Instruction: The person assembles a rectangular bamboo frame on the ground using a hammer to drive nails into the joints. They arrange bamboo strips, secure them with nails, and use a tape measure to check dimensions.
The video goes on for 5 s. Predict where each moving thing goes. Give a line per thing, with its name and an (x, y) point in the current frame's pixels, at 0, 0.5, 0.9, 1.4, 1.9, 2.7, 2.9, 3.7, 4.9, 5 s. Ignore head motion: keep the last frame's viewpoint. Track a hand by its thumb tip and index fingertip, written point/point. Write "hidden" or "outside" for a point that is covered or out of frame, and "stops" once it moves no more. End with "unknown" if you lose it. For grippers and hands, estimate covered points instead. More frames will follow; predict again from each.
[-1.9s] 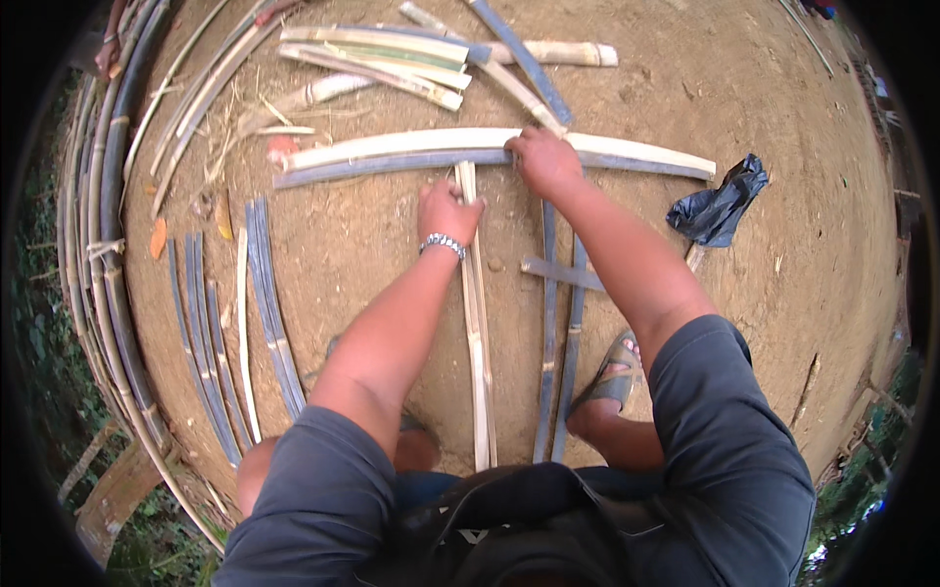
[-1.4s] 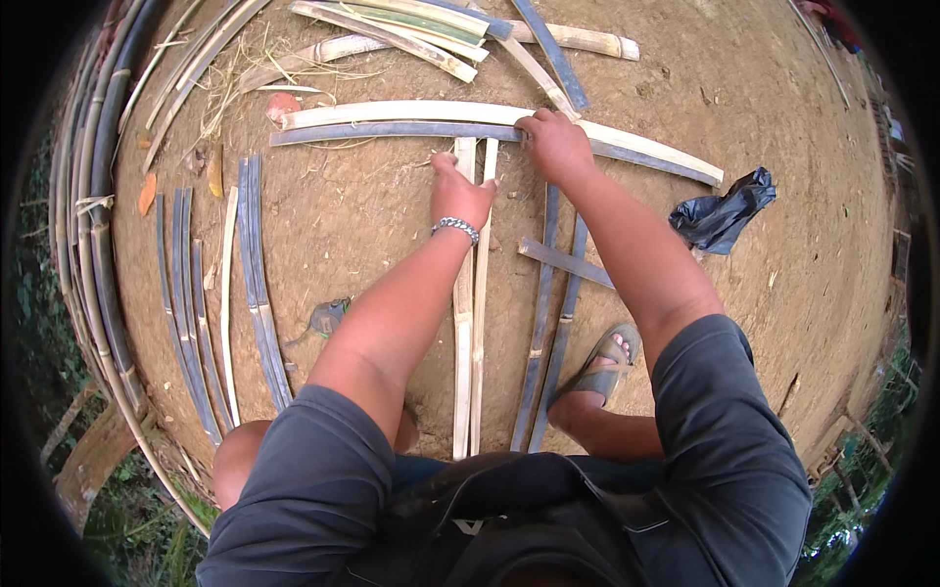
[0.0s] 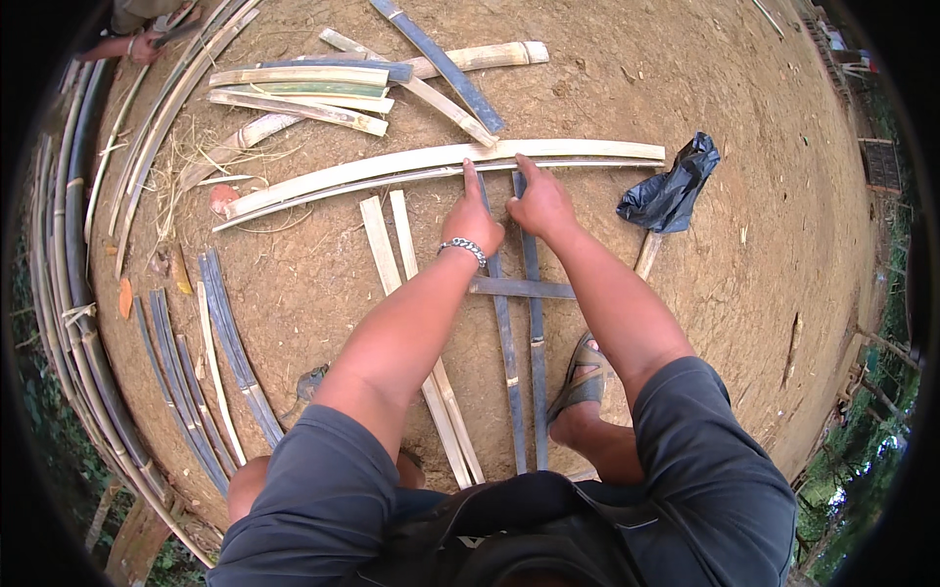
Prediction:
long dark bamboo strip: (448, 172) (441, 178) (460, 174) (456, 193) (415, 203) (364, 210) (365, 211) (346, 214) (359, 219) (359, 217)
pair of dark bamboo strips: (238, 360) (238, 360) (238, 360) (238, 360) (238, 360) (240, 383) stops
left hand: (493, 228)/(459, 162) (493, 225)/(456, 162) (449, 192)/(448, 168) (441, 197)/(444, 188) (345, 320)/(342, 292) (249, 327)/(210, 292) (245, 322)/(206, 292) (245, 321)/(208, 291) stops
right hand: (514, 203)/(523, 155) (514, 201)/(524, 162) (531, 186)/(528, 159) (547, 188)/(534, 171) (469, 196)/(462, 168) (343, 222)/(321, 215) (343, 219)/(322, 215) (316, 222)/(299, 219) (304, 229)/(296, 229) (305, 230)/(297, 229)

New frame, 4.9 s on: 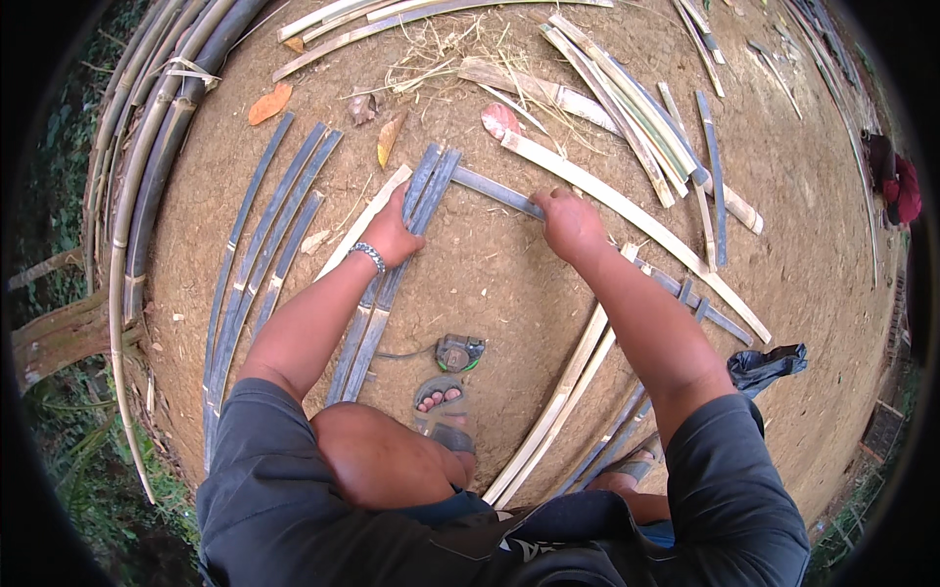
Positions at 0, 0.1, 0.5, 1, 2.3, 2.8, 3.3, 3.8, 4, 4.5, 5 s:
long dark bamboo strip: (609, 249) (611, 249) (608, 252) (588, 244) (596, 256) (589, 257) (582, 254) (593, 259) (583, 246) stops
pair of dark bamboo strips: (379, 293) (380, 293) (377, 296) (384, 301) (375, 330) (378, 324) (374, 324) (384, 292) (380, 297) stops
left hand: (420, 242)/(400, 183) (421, 242)/(402, 182) (421, 243)/(403, 184) (429, 199)/(406, 176) (440, 187)/(409, 167) (437, 186)/(409, 167) (436, 182)/(404, 165) (431, 179)/(400, 162) stops
right hand: (555, 215)/(540, 206) (555, 216)/(540, 207) (553, 224)/(537, 211) (579, 257)/(582, 229) (710, 328)/(712, 310) (708, 328)/(713, 310) (706, 330)/(711, 313) (697, 325)/(716, 310) (685, 334)/(705, 322) (657, 324)/(700, 320) (659, 324)/(691, 315)

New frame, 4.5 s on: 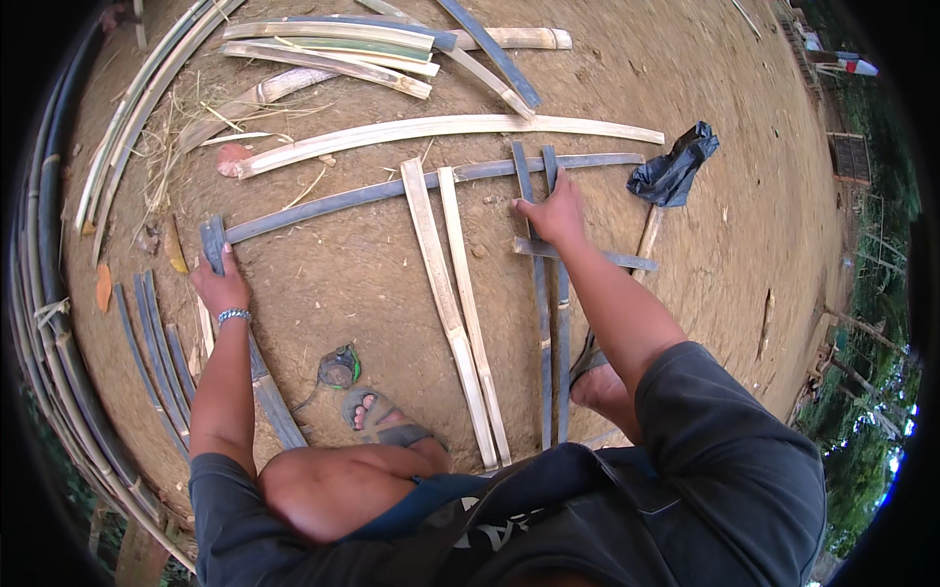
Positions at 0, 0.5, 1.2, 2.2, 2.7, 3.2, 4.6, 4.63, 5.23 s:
long dark bamboo strip: (433, 179) (433, 179) (433, 179) (433, 179) (433, 179) (452, 158) (365, 204) stops
narrow dark bamboo strip: (542, 298) (546, 300) (545, 303) (524, 320) (316, 420) stops
narrow dark bamboo strip: (562, 301) (558, 300) (556, 303) (539, 321) (306, 437) stops
pair of dark bamboo strips: (258, 367) (256, 368) (255, 368) (279, 398) (288, 399) (294, 421) (280, 370) (280, 370) (237, 390)
green and black tape measure: (339, 367) (339, 367) (339, 367) (339, 367) (339, 367) (339, 367) (345, 367) (344, 367) (298, 342)
left hand: (225, 247)/(201, 254) (226, 247)/(200, 253) (225, 246)/(199, 251) (235, 243)/(208, 250) (230, 257)/(217, 249) (231, 250)/(217, 243) (231, 262)/(215, 249) (232, 264)/(215, 251) (296, 365)/(271, 294)
right hand: (516, 204)/(564, 169) (520, 203)/(551, 171) (518, 202)/(550, 168) (510, 204)/(552, 163) (361, 237)/(347, 192) (309, 231)/(291, 199) (372, 377)/(330, 350) (371, 377)/(328, 348) (332, 361)/(304, 307)

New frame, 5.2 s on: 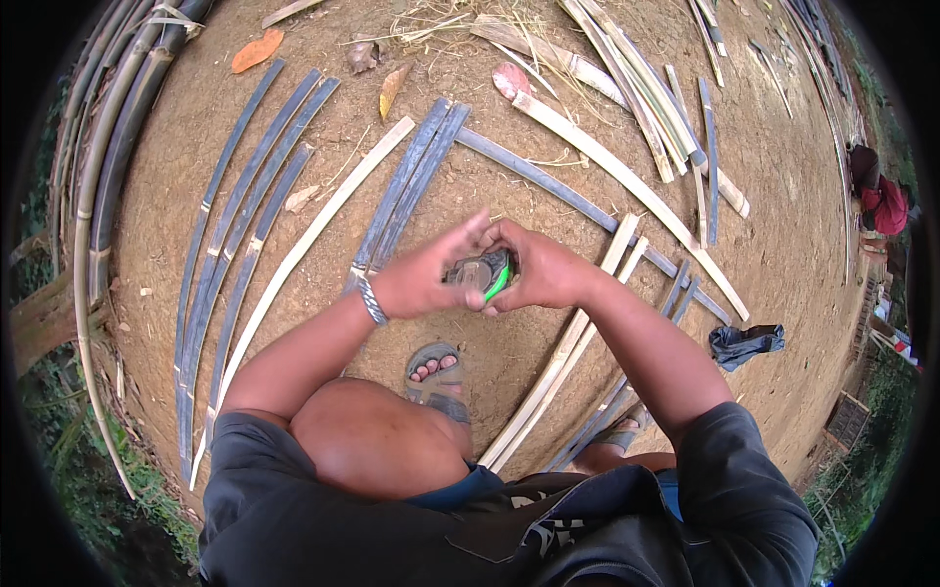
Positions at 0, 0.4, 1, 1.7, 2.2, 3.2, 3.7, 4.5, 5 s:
pair of dark bamboo strips: (370, 257) (370, 257) (370, 257) (370, 257) (370, 257) (370, 257) (370, 257) (369, 234) (367, 235)
green and black tape measure: (485, 274) (462, 282) (393, 203) (410, 204) (410, 200) (372, 207) (351, 199) (373, 198) (372, 197)
left hand: (484, 295)/(486, 215) (477, 320)/(474, 259) (403, 216)/(401, 159) (419, 216)/(407, 168) (420, 211)/(409, 168) (386, 224)/(384, 174) (363, 215)/(371, 171) (382, 219)/(389, 168) (380, 219)/(390, 167)
right hand: (491, 312)/(489, 248) (471, 269)/(472, 255) (457, 102)/(466, 105) (455, 103)/(463, 104) (456, 104)/(461, 103) (539, 147)/(549, 123) (517, 129)/(517, 114) (459, 119)/(461, 117) (455, 118)/(466, 118)

